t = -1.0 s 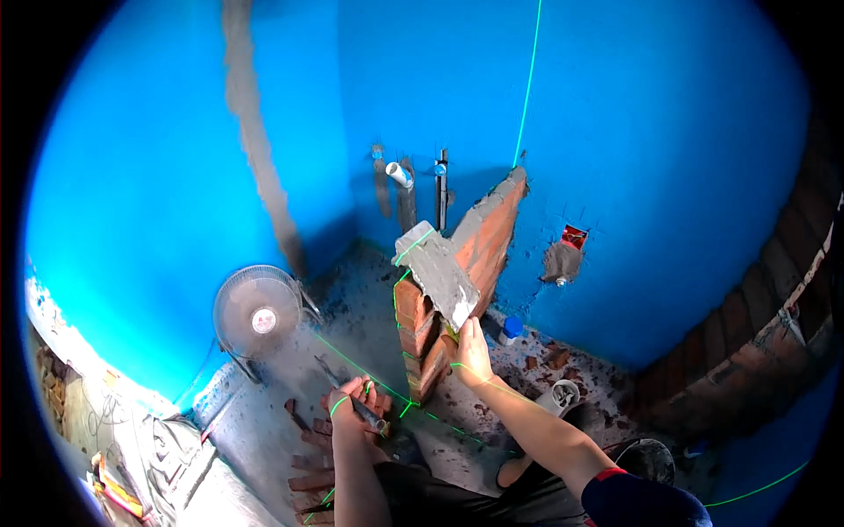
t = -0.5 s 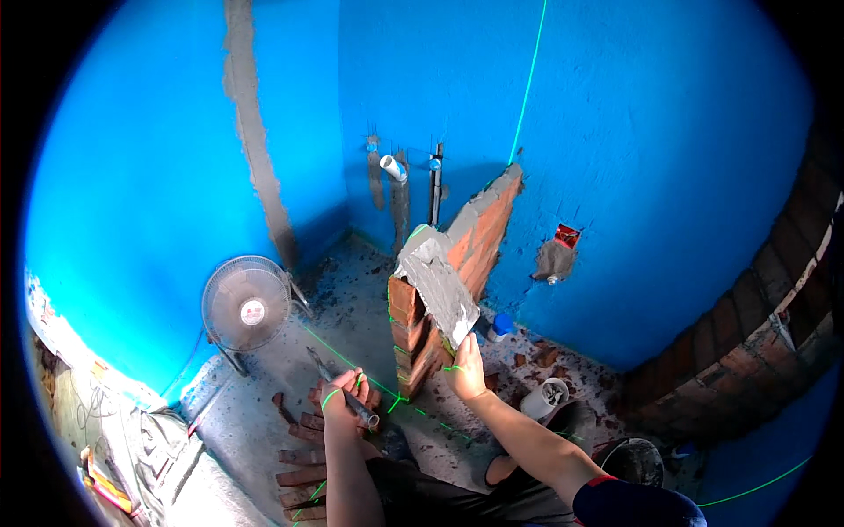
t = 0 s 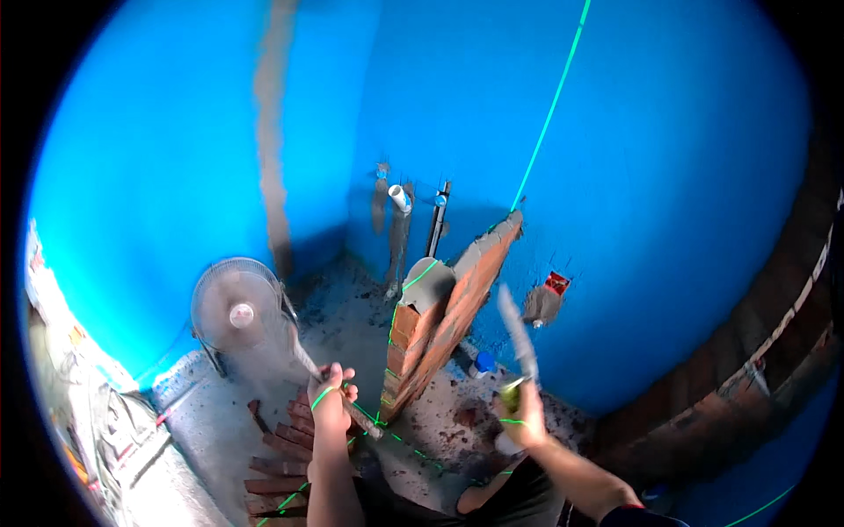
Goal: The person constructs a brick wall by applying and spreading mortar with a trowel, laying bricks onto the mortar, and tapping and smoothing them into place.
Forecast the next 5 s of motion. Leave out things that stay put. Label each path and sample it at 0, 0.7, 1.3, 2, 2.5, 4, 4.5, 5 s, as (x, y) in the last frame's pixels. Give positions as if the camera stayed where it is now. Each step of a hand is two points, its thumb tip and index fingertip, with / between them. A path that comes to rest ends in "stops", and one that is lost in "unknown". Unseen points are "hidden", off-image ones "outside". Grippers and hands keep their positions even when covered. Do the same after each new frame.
rectangular trowel with yellow-green handle: (520, 345) (444, 249) (469, 227) (529, 194) (493, 220) (463, 227) (464, 223) (476, 224)
cleaver-shaped brick trowel with metal handle: (311, 366) (344, 322) (332, 326) (328, 317) (322, 317) (328, 302) (322, 298) (329, 296)
left hand: (333, 362)/(331, 364) (418, 341)/(384, 323) (399, 343)/(371, 328) (390, 331)/(366, 325) (376, 322)/(356, 319) (377, 307)/(360, 308) (369, 301)/(352, 305) (375, 301)/(355, 304)
right hand: (500, 397)/(511, 379) (474, 209)/(495, 210) (479, 210)/(494, 207) (530, 173)/(545, 175) (495, 195)/(513, 199) (458, 201)/(473, 190) (465, 205)/(474, 191) (476, 207)/(484, 194)

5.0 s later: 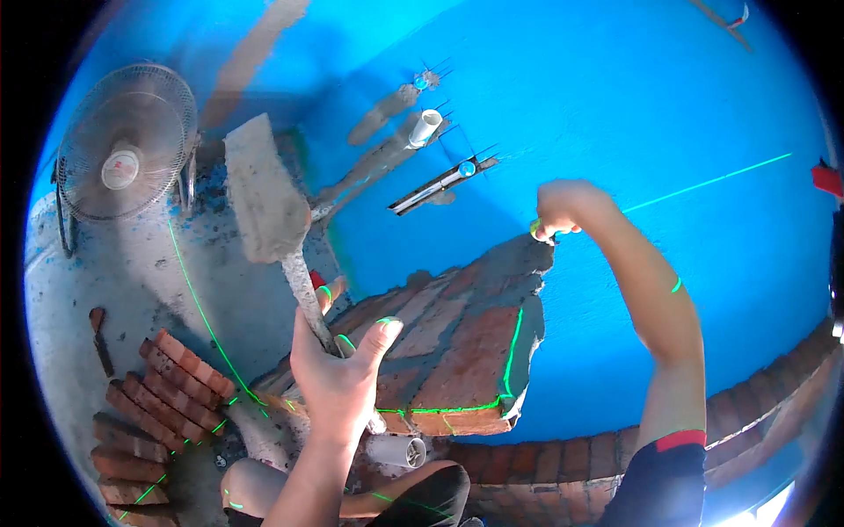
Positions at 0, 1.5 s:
rectangular trowel with yellow-green handle: (525, 253) (616, 403)
cleaver-shaped brick trowel with metal handle: (291, 254) (232, 361)
left hand: (389, 321)/(334, 292) (258, 357)/(280, 340)
right hand: (543, 239)/(558, 231) (622, 450)/(633, 438)

